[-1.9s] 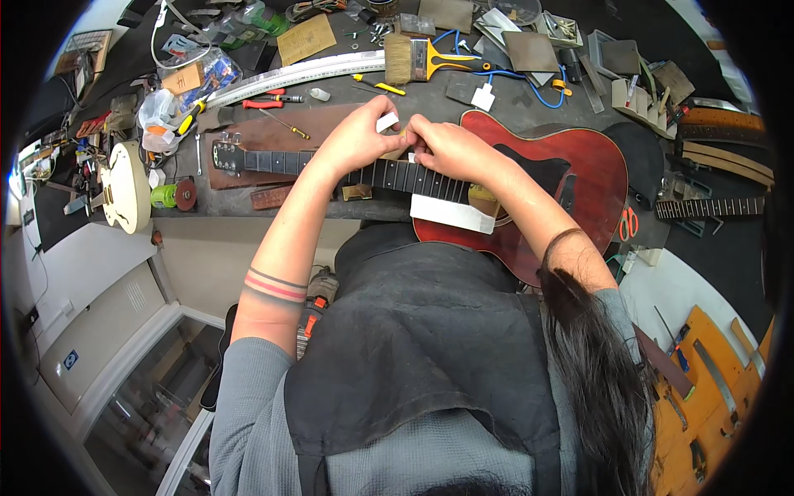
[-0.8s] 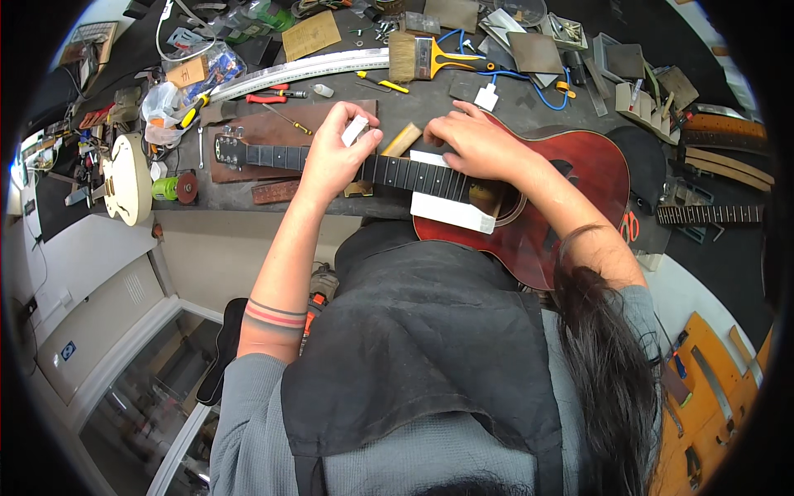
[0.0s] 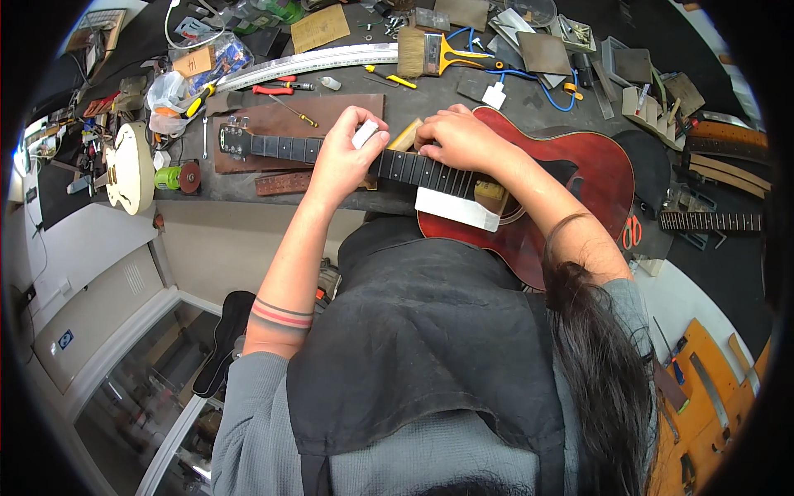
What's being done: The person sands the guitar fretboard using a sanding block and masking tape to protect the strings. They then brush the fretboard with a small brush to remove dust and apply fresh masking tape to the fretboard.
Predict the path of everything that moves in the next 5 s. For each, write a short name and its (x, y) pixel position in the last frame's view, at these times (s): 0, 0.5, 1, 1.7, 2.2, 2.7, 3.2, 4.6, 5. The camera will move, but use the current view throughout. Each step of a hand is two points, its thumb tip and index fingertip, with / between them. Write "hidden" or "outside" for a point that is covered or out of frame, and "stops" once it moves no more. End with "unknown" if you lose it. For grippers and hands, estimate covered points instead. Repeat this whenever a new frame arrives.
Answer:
roll of white masking tape: (365, 133) (366, 132) (365, 133) (366, 132) (370, 133) (406, 141) (437, 143) hidden hidden
strip of white masking tape: hidden hidden hidden hidden hidden hidden (468, 144) (459, 159) (459, 158)
left hand: (387, 134)/(378, 128) (386, 133)/(376, 127) (385, 135)/(375, 130) (387, 133)/(378, 128) (389, 134)/(381, 128) (423, 148)/(430, 123) (447, 147)/(464, 120) (423, 151)/(418, 144) (423, 151)/(417, 145)
right hand: (427, 153)/(426, 148) (419, 152)/(410, 142) (422, 152)/(419, 147) (433, 151)/(430, 150) (432, 150)/(430, 146) (419, 136)/(427, 137) (488, 145)/(487, 149) (495, 168)/(492, 173) (494, 168)/(491, 172)

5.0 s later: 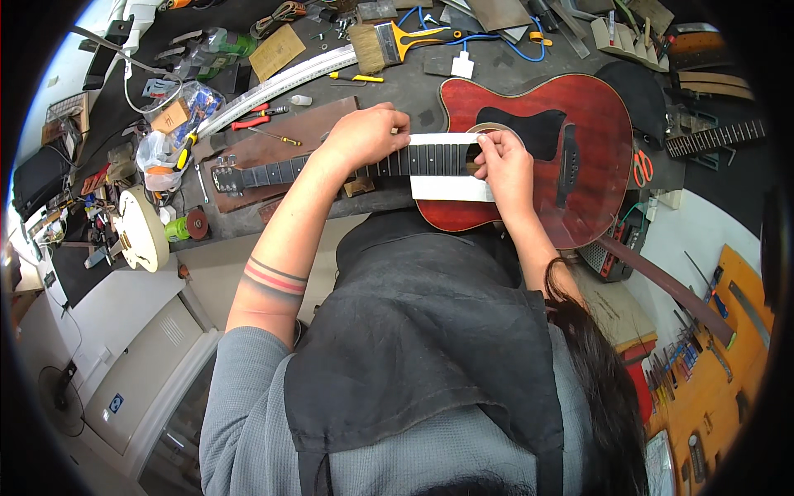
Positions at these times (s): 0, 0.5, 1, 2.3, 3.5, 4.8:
roll of white masking tape: hidden hidden hidden hidden (348, 130) (293, 142)
strip of white masking tape: (444, 138) (445, 138) (443, 139) (424, 142) hidden (426, 141)
left hand: (406, 140)/(399, 136) (407, 141)/(398, 136) (407, 142)/(399, 136) (391, 143)/(389, 135) (385, 145)/(384, 143) (404, 141)/(386, 103)
right hand: (481, 138)/(480, 143) (481, 136)/(486, 146) (474, 131)/(472, 140) (406, 140)/(411, 135) (397, 143)/(401, 136) (404, 143)/(393, 129)

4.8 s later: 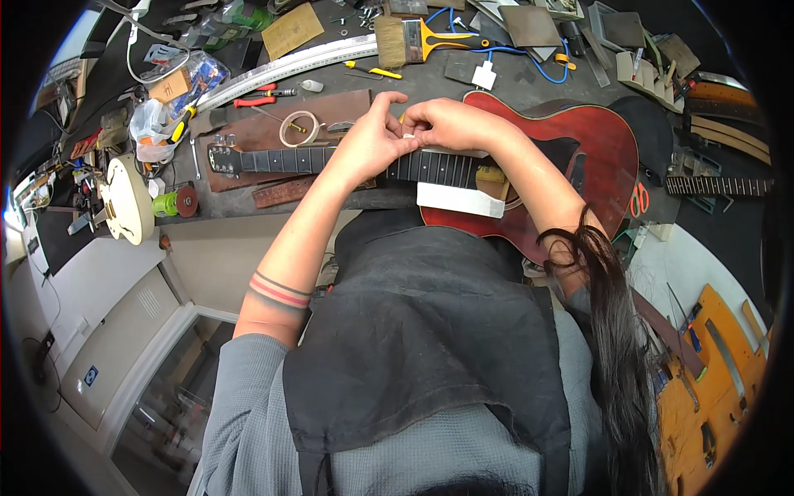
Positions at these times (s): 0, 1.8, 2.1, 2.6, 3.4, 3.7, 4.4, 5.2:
left hand: (415, 145)/(402, 102) (405, 144)/(403, 96) (404, 147)/(404, 99) (409, 142)/(412, 108) (412, 143)/(413, 125) (393, 151)/(415, 146) (395, 162)/(419, 147) (411, 151)/(427, 145)
right hand: (414, 146)/(404, 129) (420, 141)/(411, 126) (437, 156)/(440, 151) (437, 156)/(434, 149) (437, 155)/(433, 148) (436, 155)/(432, 148) (440, 160)/(438, 147) (447, 149)/(444, 146)

